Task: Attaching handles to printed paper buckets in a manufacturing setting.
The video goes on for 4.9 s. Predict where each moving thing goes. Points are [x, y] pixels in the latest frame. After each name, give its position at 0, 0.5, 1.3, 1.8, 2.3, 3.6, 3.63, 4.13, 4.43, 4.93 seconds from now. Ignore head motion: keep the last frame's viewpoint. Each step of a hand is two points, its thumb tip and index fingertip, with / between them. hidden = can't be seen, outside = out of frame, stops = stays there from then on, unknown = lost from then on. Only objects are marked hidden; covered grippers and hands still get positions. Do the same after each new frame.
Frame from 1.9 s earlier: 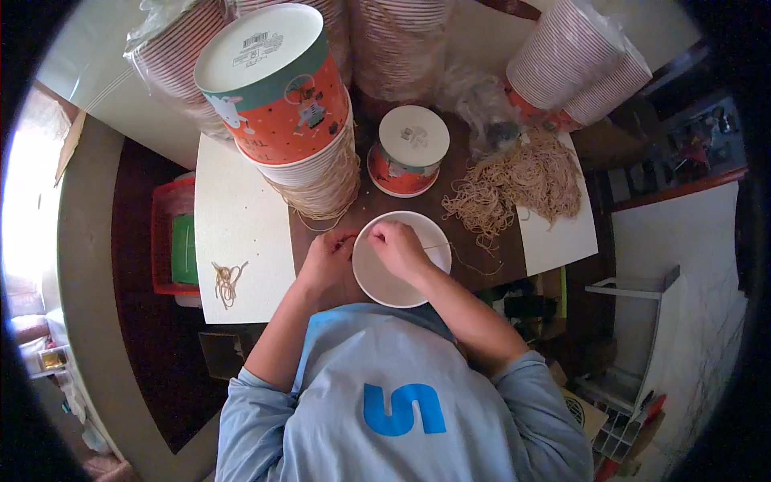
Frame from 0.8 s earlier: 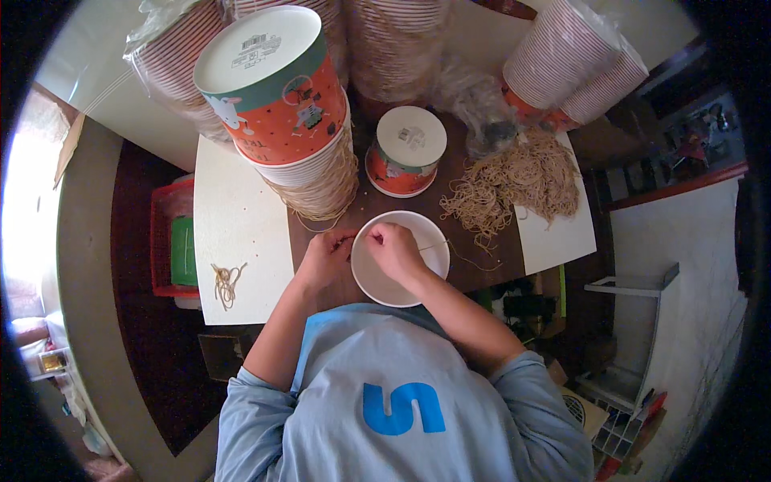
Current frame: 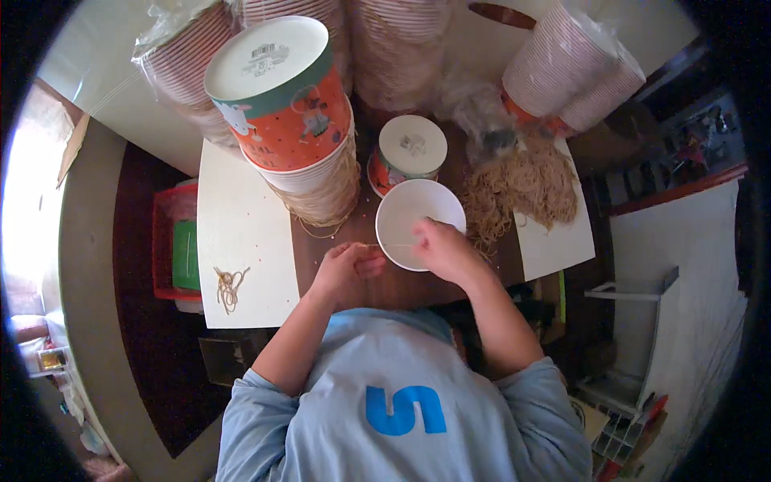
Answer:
orange printed paper bucket: [419, 224] [374, 230] stops
tan twine handle: [392, 245] [387, 277] [388, 274] [392, 274] [377, 268] [368, 274] stops
left hand: [362, 247]/[371, 249] [381, 280]/[383, 280] [377, 288]/[389, 266] [381, 288]/[392, 272] [372, 276]/[372, 267] [362, 275]/[370, 285] [363, 275]/[370, 285] [364, 279]/[359, 276] [363, 287]/[363, 275] [362, 286]/[363, 280]
right hand: [414, 244]/[416, 229] [377, 299]/[378, 296] [383, 283]/[385, 281] [386, 285]/[383, 287] [383, 275]/[387, 269] [376, 271]/[366, 271] [376, 271]/[366, 271] [377, 271]/[368, 271] [375, 274]/[367, 274] [375, 271]/[368, 268]

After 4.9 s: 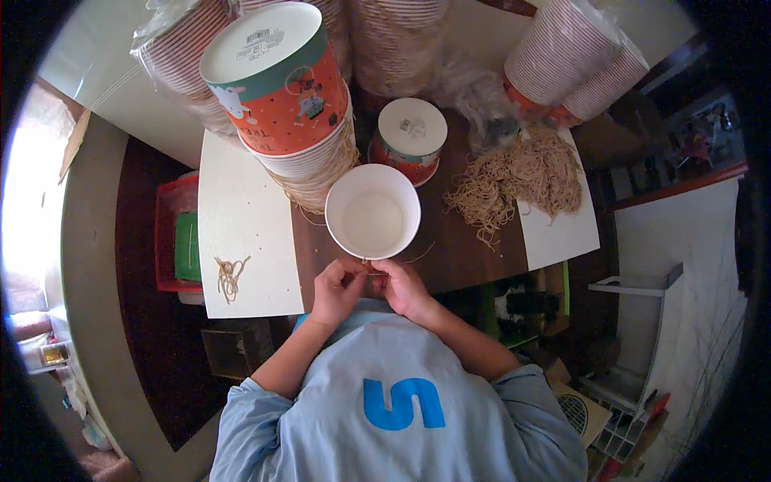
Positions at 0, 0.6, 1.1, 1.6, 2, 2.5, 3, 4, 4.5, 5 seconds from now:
left hand: [362, 273]/[363, 268] [361, 277]/[360, 274] [363, 274]/[361, 266] [362, 275]/[363, 266] [361, 271]/[364, 261] [360, 267]/[355, 261] [360, 269]/[351, 263] [359, 280]/[361, 275] [355, 274]/[356, 271] [364, 284]/[370, 287]
right hand: [375, 259]/[369, 256] [366, 264]/[364, 258] [376, 259]/[371, 257] [373, 264]/[367, 261] [373, 266]/[365, 263] [374, 268]/[374, 265] [365, 271]/[362, 268] [371, 265]/[366, 264] [375, 265]/[372, 262] [385, 267]/[390, 260]

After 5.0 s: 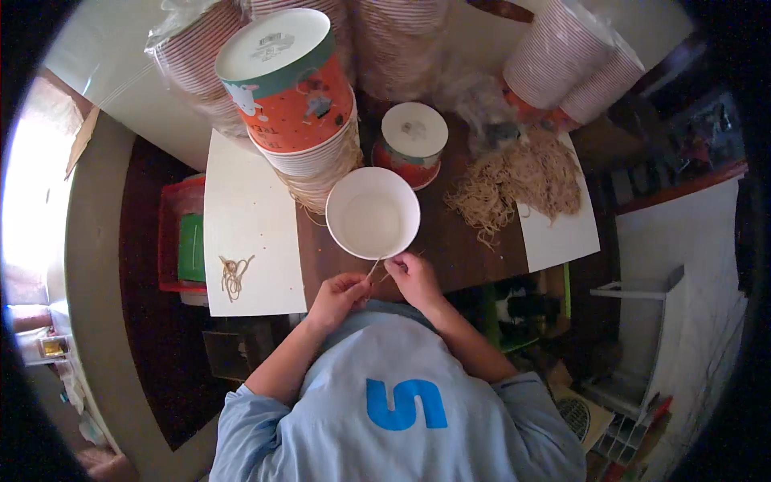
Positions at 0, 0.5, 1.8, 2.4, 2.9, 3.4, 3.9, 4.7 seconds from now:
orange printed paper bucket: [372, 214] [372, 214] [372, 214] [372, 214] [372, 214] [392, 207] [386, 257] [389, 275]
tan twine handle: [376, 270] [380, 287] [393, 278] [367, 276] [377, 266] [415, 252] [426, 248] [431, 259]
left hand: [365, 283]/[371, 286] [372, 308]/[379, 308] [341, 286]/[342, 302] [359, 273]/[371, 293] [364, 286]/[369, 291] [364, 215]/[357, 195] [361, 234]/[371, 219] [366, 245]/[364, 243]
right hand: [386, 267]/[391, 259] [384, 275]/[380, 267] [434, 268]/[443, 268] [374, 284]/[371, 277] [374, 290]/[374, 283] [430, 189]/[433, 187] [435, 245]/[438, 244] [429, 251]/[433, 251]

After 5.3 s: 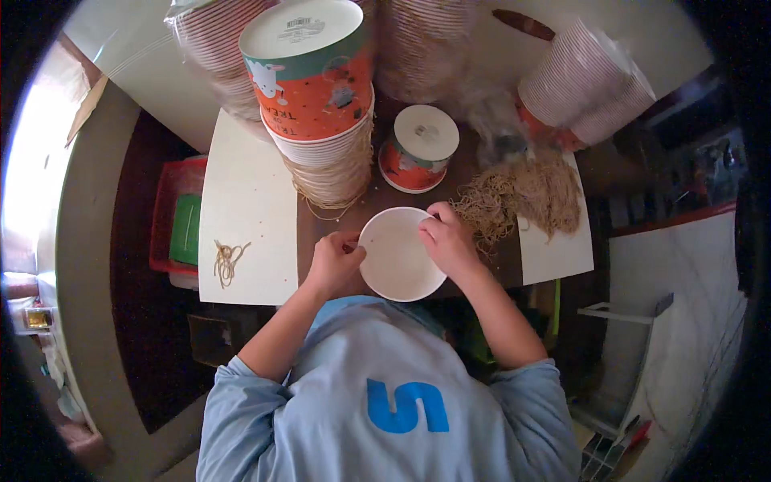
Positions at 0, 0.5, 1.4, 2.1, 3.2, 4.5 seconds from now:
orange printed paper bucket: [402, 254] [407, 255] [407, 255] [406, 254] [413, 225] [404, 227]
tan twine handle: [424, 231] [376, 241] [369, 241] [368, 241] [360, 254] [368, 248]
left hand: [362, 249]/[362, 236] [352, 248]/[360, 246] [353, 247]/[359, 241] [354, 246]/[359, 240] [339, 260]/[345, 261] [360, 258]/[360, 254]
right hand: [422, 229]/[424, 226] [372, 244]/[375, 242] [371, 241]/[375, 243] [372, 240]/[376, 242] [389, 274]/[395, 256] [379, 255]/[381, 251]

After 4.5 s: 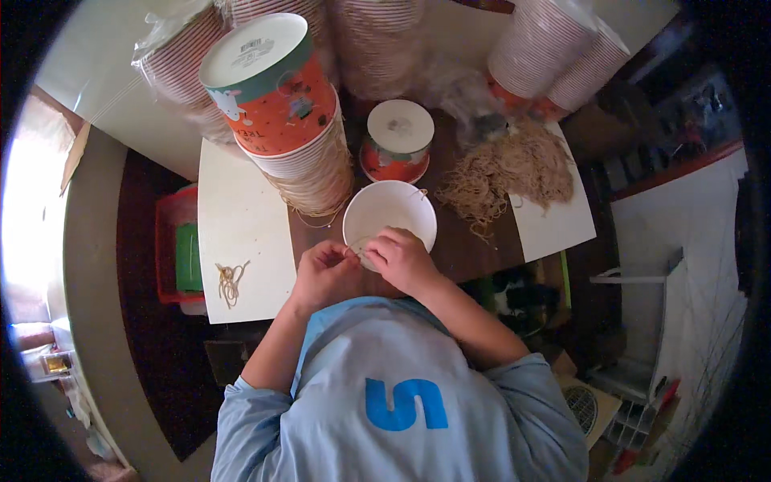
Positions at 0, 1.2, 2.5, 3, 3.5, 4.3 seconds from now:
orange printed paper bucket: [389, 223] [389, 223] [408, 239] [399, 242] [407, 218] [382, 222]
tan twine handle: [359, 249] [351, 260] [364, 265] [378, 271] [361, 266] [356, 269]
left hand: [352, 260]/[352, 257] [347, 270]/[344, 269] [361, 274]/[360, 267] [362, 276]/[365, 275] [357, 270]/[360, 269] [346, 273]/[349, 272]
right hand: [370, 254]/[371, 251] [362, 268]/[354, 272] [370, 261]/[366, 261] [395, 235]/[405, 243] [358, 231]/[369, 232] [367, 276]/[362, 283]

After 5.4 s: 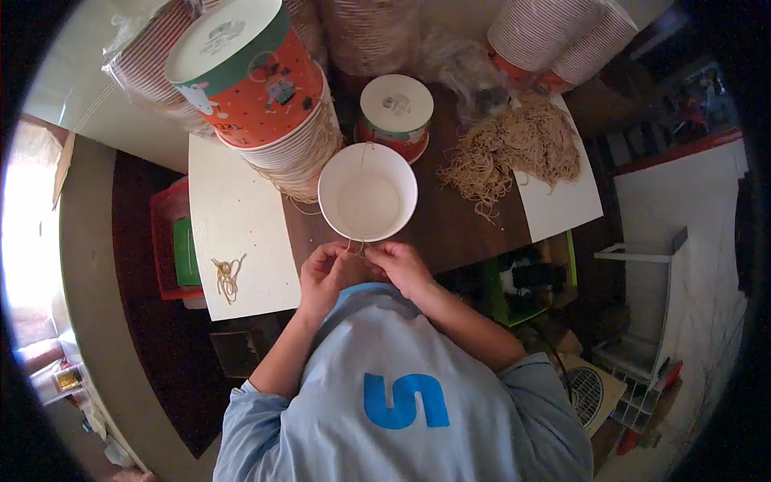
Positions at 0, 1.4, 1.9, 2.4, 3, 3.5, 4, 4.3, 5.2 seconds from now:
orange printed paper bucket: [367, 193] [367, 193] [367, 193] [367, 193] [367, 193] [366, 198] [369, 194] [379, 215] [254, 59]
tan twine handle: [359, 248] [359, 250] [359, 250] [359, 249] [357, 249] [339, 243] [350, 235] [372, 278] hidden
left hand: [345, 255]/[347, 253] [362, 258]/[365, 262] [354, 256]/[356, 263] [352, 252]/[352, 261] [343, 252]/[342, 253] [340, 256]/[340, 256] [345, 254]/[348, 258] [321, 258]/[321, 250] [249, 109]/[177, 79]
right hand: [366, 248]/[363, 253] [367, 256]/[367, 255] [371, 252]/[375, 254] [371, 252]/[374, 254] [370, 262]/[374, 252] [362, 250]/[363, 245] [395, 191]/[403, 158] [412, 184]/[409, 175] [271, 64]/[294, 2]

